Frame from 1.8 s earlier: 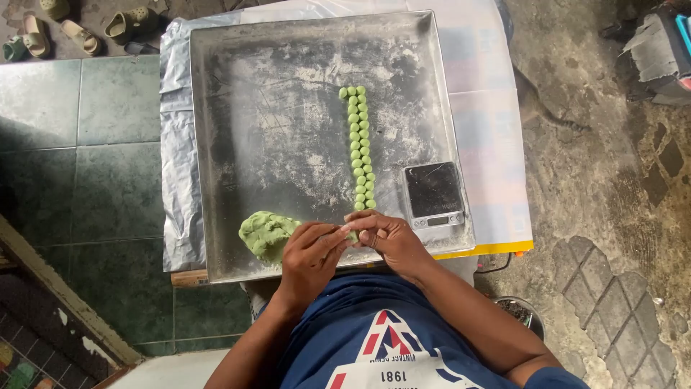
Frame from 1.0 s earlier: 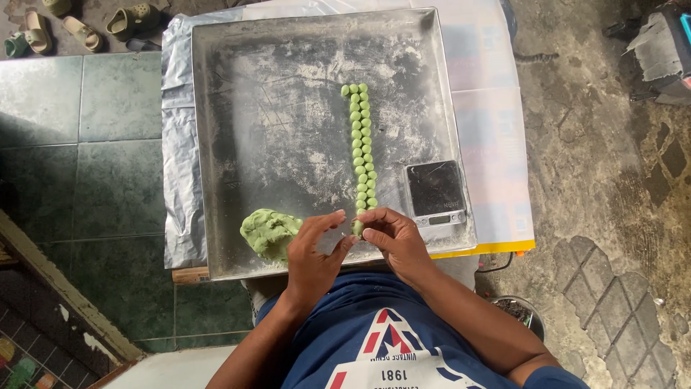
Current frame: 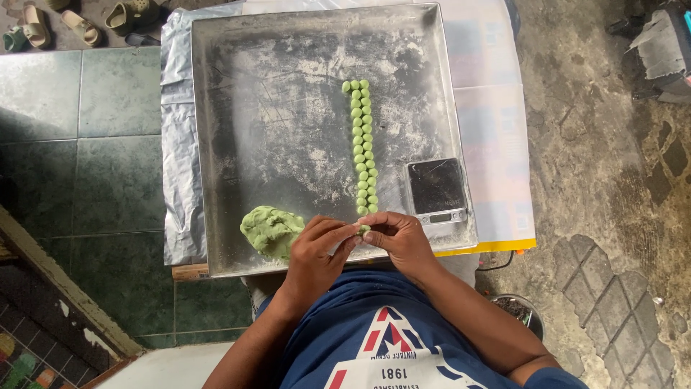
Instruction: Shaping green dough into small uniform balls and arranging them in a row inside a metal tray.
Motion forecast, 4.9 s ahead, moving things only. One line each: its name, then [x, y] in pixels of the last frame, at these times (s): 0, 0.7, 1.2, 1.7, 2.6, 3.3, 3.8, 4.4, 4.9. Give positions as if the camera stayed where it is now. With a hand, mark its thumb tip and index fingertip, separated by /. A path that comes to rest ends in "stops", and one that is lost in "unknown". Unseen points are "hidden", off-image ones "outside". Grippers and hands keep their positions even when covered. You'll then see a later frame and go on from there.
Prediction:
small green dough ball: [364, 230] [385, 220] [433, 190] [443, 190] [443, 191] [385, 236] [379, 238] [393, 236] [400, 231]
left hand: [357, 235]/[358, 226] [289, 220]/[292, 216] [278, 228]/[277, 216] [260, 214]/[256, 200] [255, 220]/[246, 203] [379, 235]/[381, 228] [371, 238]/[372, 230] [274, 231]/[272, 227] [274, 228]/[251, 214]
right hand: [359, 236]/[360, 223] [387, 234]/[388, 217] [430, 194]/[439, 186] [452, 187]/[448, 182] [444, 193]/[448, 188] [384, 238]/[378, 222] [379, 239]/[378, 229] [394, 243]/[396, 233] [400, 239]/[406, 215]

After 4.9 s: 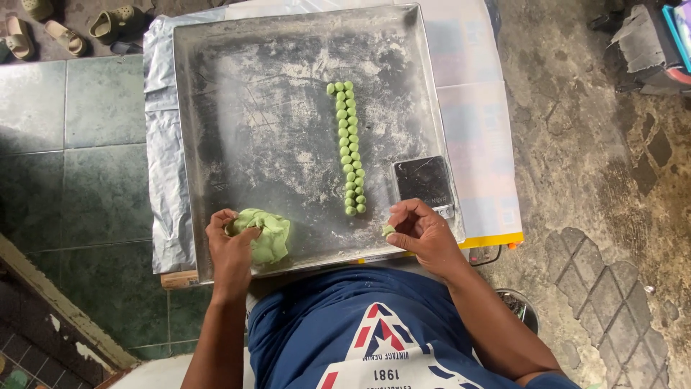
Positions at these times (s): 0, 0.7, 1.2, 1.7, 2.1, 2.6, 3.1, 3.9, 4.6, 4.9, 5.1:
small green dough ball: [388, 230] [392, 225] [384, 227] [343, 223] hidden hidden hidden hidden hidden hidden hidden
left hand: [262, 232]/[238, 219] [254, 236]/[259, 226] [285, 223]/[324, 224] [312, 185]/[356, 168] [318, 193]/[373, 171] [298, 178]/[384, 173] [317, 268]/[322, 164] [288, 182]/[363, 167] [339, 193]/[389, 187] [313, 195]/[375, 178] [297, 318]/[281, 224]
right hand: [388, 238]/[393, 214] [394, 232]/[392, 220] [390, 222]/[377, 226] [359, 237]/[362, 172] [336, 264]/[328, 169] [323, 269]/[324, 163] [319, 281]/[315, 181] [334, 283]/[323, 196] [310, 317]/[288, 216] [331, 270]/[325, 176] [327, 303]/[305, 218]

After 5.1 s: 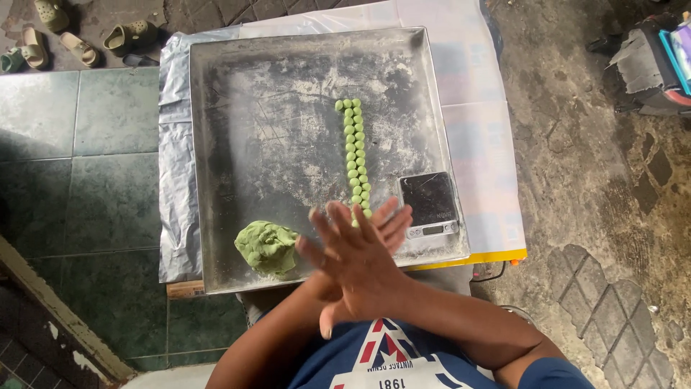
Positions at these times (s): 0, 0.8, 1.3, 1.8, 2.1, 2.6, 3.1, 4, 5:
left hand: [306, 331]/[293, 237] [369, 262]/[367, 218] [331, 215]/[391, 198] [337, 214]/[388, 197] [306, 205]/[373, 189] [304, 209]/[379, 196] [303, 211]/[371, 190] [292, 204]/[366, 188] [306, 211]/[384, 197]
right hand: [336, 316]/[315, 231] [348, 285]/[342, 196] [339, 289]/[333, 200] [335, 313]/[331, 212] [339, 297]/[337, 222] [346, 302]/[331, 225] [343, 296]/[333, 222] [343, 322]/[323, 243] [342, 297]/[333, 215]

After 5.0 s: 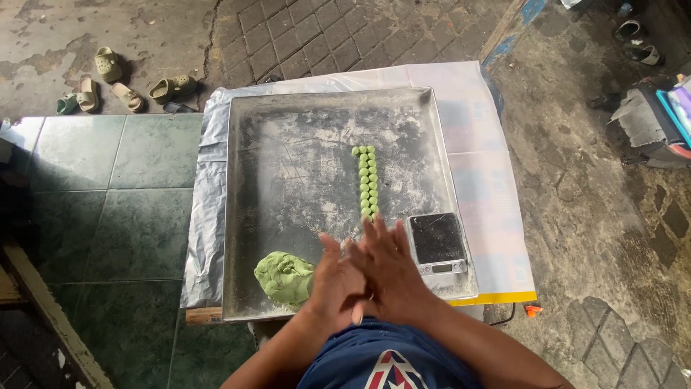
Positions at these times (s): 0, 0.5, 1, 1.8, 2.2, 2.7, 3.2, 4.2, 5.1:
left hand: [323, 237]/[393, 229] [324, 235]/[393, 224] [328, 239]/[388, 225] [350, 277]/[386, 237] [337, 238]/[403, 230] [352, 246]/[401, 230] [373, 291]/[391, 256] [334, 260]/[384, 230] [322, 235]/[387, 225]
right hand: [353, 319]/[347, 241] [352, 321]/[345, 243] [351, 332]/[342, 251] [340, 375]/[323, 276] [352, 335]/[349, 235] [355, 326]/[352, 230] [355, 320]/[352, 228] [352, 318]/[348, 241] [347, 335]/[333, 264]

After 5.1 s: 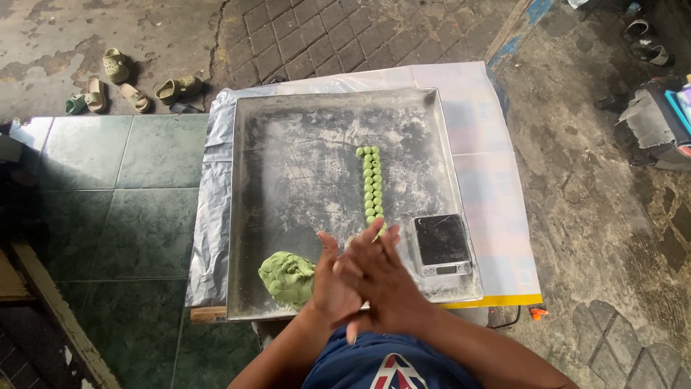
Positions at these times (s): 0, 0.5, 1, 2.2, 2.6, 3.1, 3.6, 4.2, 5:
left hand: [324, 236]/[389, 226] [320, 235]/[391, 219] [317, 236]/[386, 221] [344, 324]/[357, 235] [338, 254]/[402, 243] [345, 269]/[387, 235] [331, 239]/[398, 232] [356, 265]/[385, 237] [335, 232]/[395, 219]
right hand: [350, 336]/[335, 265] [349, 344]/[329, 272] [351, 349]/[332, 269] [351, 345]/[339, 255] [362, 322]/[357, 229] [364, 328]/[356, 232] [362, 326]/[356, 238] [356, 325]/[351, 227] [348, 365]/[328, 273]

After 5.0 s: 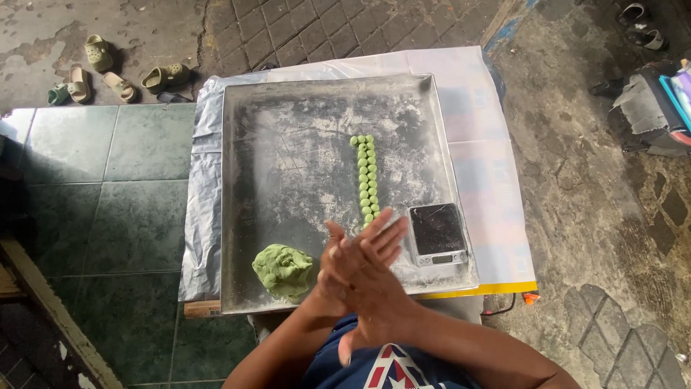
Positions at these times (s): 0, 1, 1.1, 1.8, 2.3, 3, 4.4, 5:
small green dough ball: hidden [363, 261] [363, 260] [363, 255] [363, 253] [356, 248] [359, 262] [357, 263]
left hand: [332, 226]/[393, 213] [323, 210]/[381, 199] [319, 208]/[380, 196] [316, 209]/[379, 193] [317, 213]/[380, 205] [317, 211]/[381, 199] [313, 216]/[376, 206] [308, 214]/[369, 196]
right hand: [346, 363]/[324, 270] [352, 301]/[349, 215] [336, 318]/[333, 225] [347, 326]/[333, 233] [390, 283]/[354, 209] [354, 279]/[353, 238] [357, 271]/[356, 254] [354, 271]/[355, 260]

